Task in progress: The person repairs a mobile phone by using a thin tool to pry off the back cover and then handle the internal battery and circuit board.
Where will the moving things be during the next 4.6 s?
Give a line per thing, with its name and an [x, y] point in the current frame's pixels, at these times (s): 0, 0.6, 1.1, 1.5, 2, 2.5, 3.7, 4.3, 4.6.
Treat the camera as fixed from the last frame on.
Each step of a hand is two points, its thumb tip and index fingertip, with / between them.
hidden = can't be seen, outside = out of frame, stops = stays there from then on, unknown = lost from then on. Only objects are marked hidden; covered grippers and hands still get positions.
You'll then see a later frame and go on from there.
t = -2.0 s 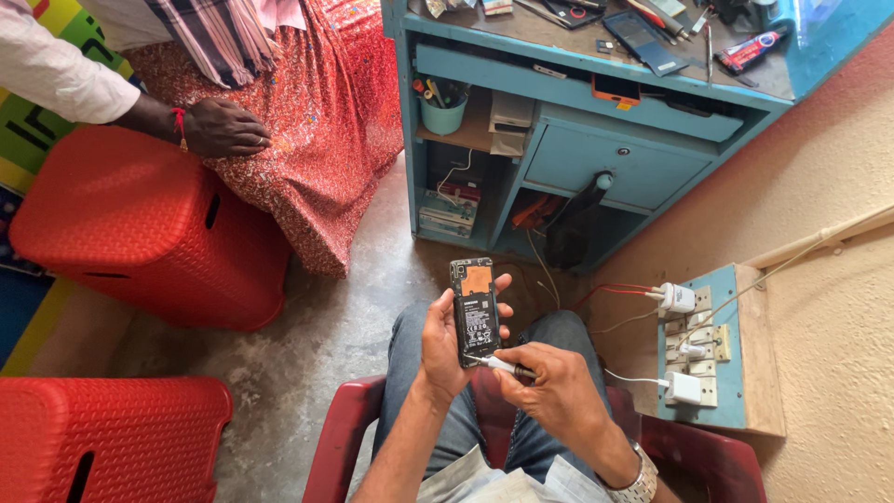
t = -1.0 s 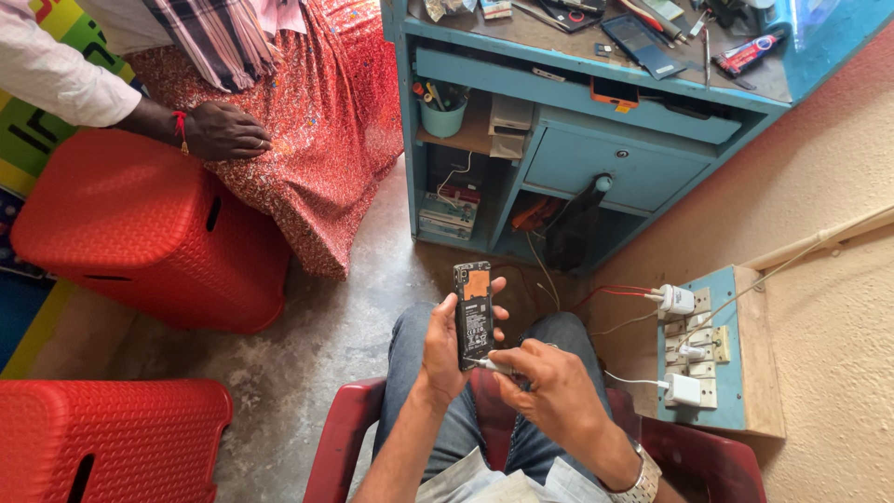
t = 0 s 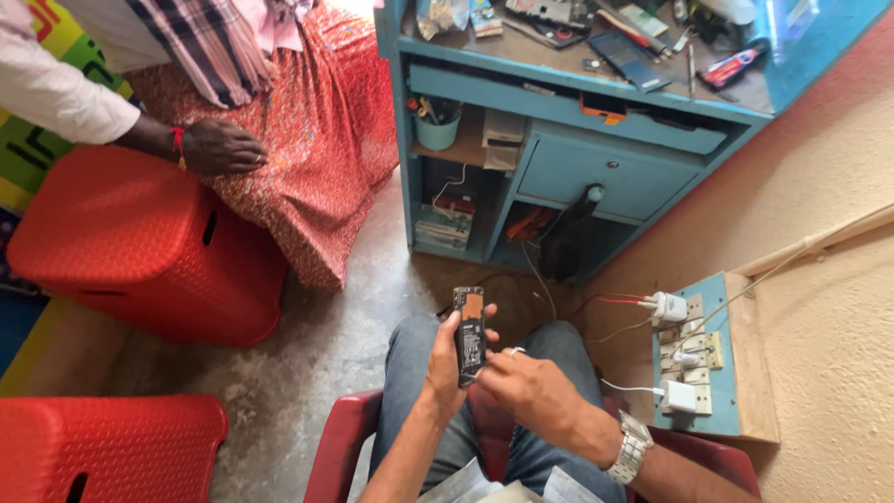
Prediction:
opened smartphone with exposed battery: [469, 335] [474, 310] [469, 294] [466, 296] [468, 296] [468, 295] [461, 281] stops
small precision screwdriver: [496, 363] hidden hidden hidden hidden [507, 309] hidden [494, 324] hidden
left hand: [452, 311]/[488, 306] [455, 281]/[494, 282] [446, 270]/[492, 267] [440, 272]/[487, 269] [443, 273]/[486, 268] [441, 270]/[489, 265] [430, 258]/[476, 249] [426, 261]/[474, 253] [436, 262]/[479, 257]
right hand: [483, 390]/[489, 380] [482, 356]/[486, 342] [479, 340]/[474, 318] [477, 346]/[474, 322] [479, 344]/[480, 321] [500, 316]/[498, 296] [564, 192]/[564, 181] [482, 328]/[483, 314] [476, 326]/[496, 329]

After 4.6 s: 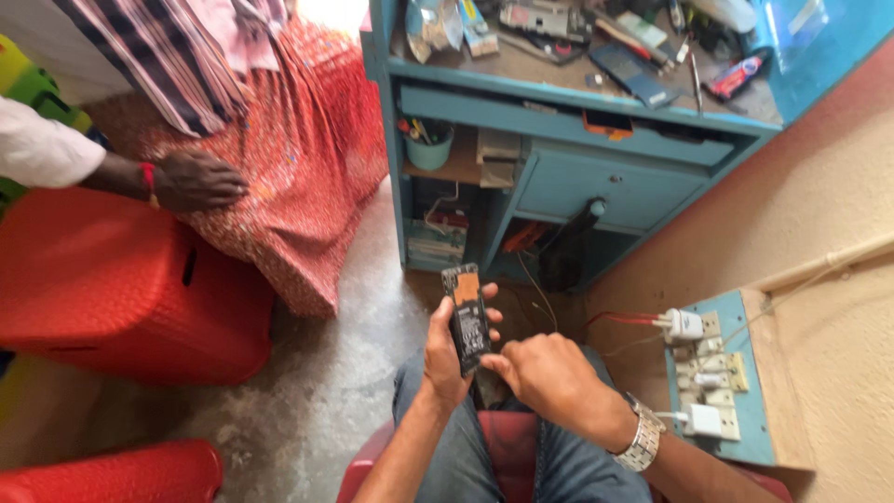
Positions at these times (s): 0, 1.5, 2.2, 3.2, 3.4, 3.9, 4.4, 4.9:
small precision screwdriver: hidden [513, 359] [524, 349] [638, 96] [658, 51] [539, 365] [533, 370] [529, 369]
right hand: [490, 366]/[511, 367] [494, 371]/[493, 343] [512, 359]/[508, 337] [636, 59]/[638, 55] [632, 58]/[640, 36] [527, 368]/[524, 351] [517, 375]/[516, 358] [514, 374]/[511, 357]

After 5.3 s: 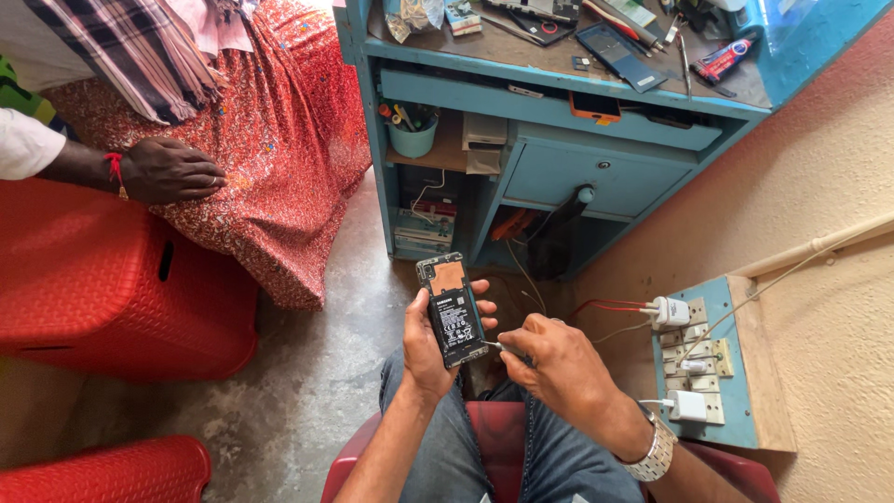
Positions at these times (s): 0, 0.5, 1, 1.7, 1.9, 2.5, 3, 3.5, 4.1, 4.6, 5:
small precision screwdriver: [518, 354] [517, 353] [510, 349] [503, 345] [504, 345] [509, 343] [513, 342] [520, 335] [494, 348] [496, 344] [648, 56]
right hand: [504, 358]/[503, 340] [501, 354]/[503, 340] [494, 359]/[505, 348] [493, 357]/[500, 336] [495, 352]/[496, 333] [495, 352]/[490, 328] [495, 357]/[494, 329] [506, 347]/[510, 327] [481, 350]/[487, 340] [485, 349]/[489, 333] [624, 66]/[634, 71]

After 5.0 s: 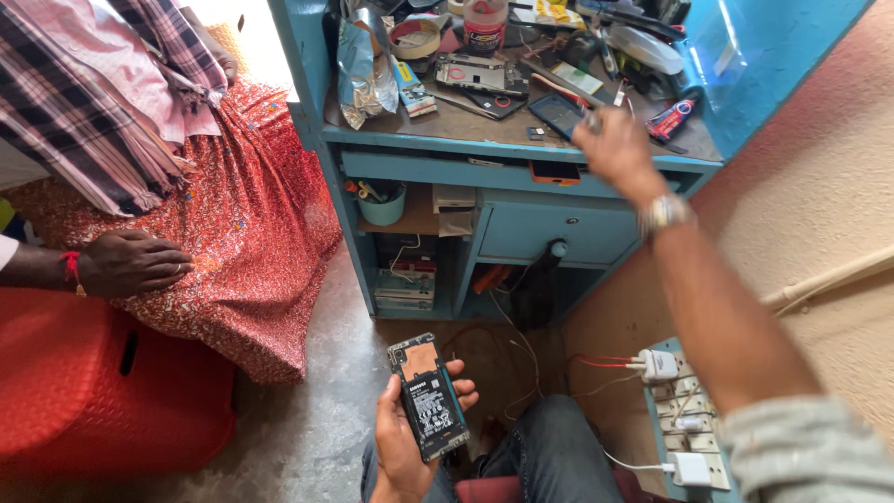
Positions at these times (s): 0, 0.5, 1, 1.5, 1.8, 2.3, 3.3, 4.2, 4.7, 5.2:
small precision screwdriver: [594, 122] [563, 139] [461, 454] [459, 462] [458, 458] [457, 460] [458, 456] [461, 455] [463, 455] hidden
right hand: [572, 132]/[583, 135] [551, 152]/[550, 137] [451, 466]/[447, 444] [450, 474]/[441, 453] [450, 472]/[441, 451] [448, 471]/[442, 449] [447, 469]/[450, 449] [455, 472]/[469, 455] [456, 478]/[448, 444] [449, 464]/[444, 432]

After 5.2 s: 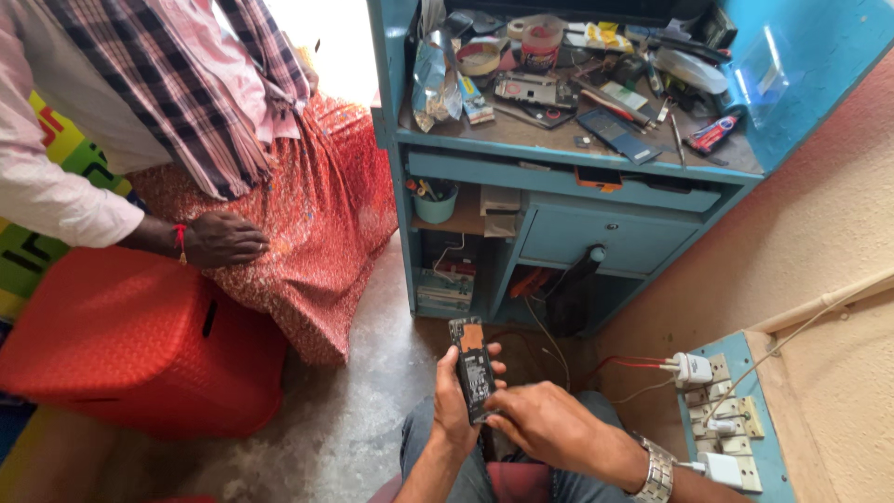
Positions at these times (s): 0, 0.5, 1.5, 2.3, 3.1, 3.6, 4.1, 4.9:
right hand: [490, 432]/[487, 404] [493, 436]/[494, 419] [623, 132]/[629, 127] [509, 418]/[505, 399] [495, 436]/[493, 418] [498, 429]/[506, 419] [495, 426]/[486, 403] [494, 426]/[490, 402]

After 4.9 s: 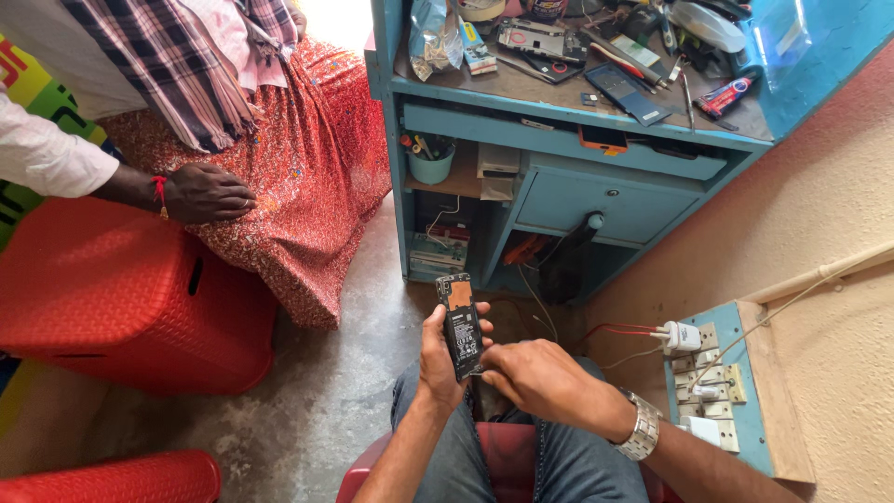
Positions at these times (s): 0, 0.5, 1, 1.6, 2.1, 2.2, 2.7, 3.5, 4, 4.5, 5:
opened smartphone with exposed battery: [461, 326] [460, 326] [466, 334] [472, 340] [470, 338] [473, 338] [473, 332] [468, 340] stops
small precision screwdriver: [503, 372] [506, 370] [647, 131] [622, 162] [599, 190] [569, 248] [540, 389] [520, 401] [520, 399] [519, 397] [505, 385]
right hand: [488, 387]/[484, 363] [493, 384]/[497, 367] [642, 139]/[639, 136] [634, 78]/[642, 73] [593, 206]/[591, 188] [575, 263]/[566, 249] [534, 400]/[534, 382] [511, 407]/[511, 387] [509, 405]/[510, 386] [509, 403]/[510, 385] [495, 400]/[512, 390]

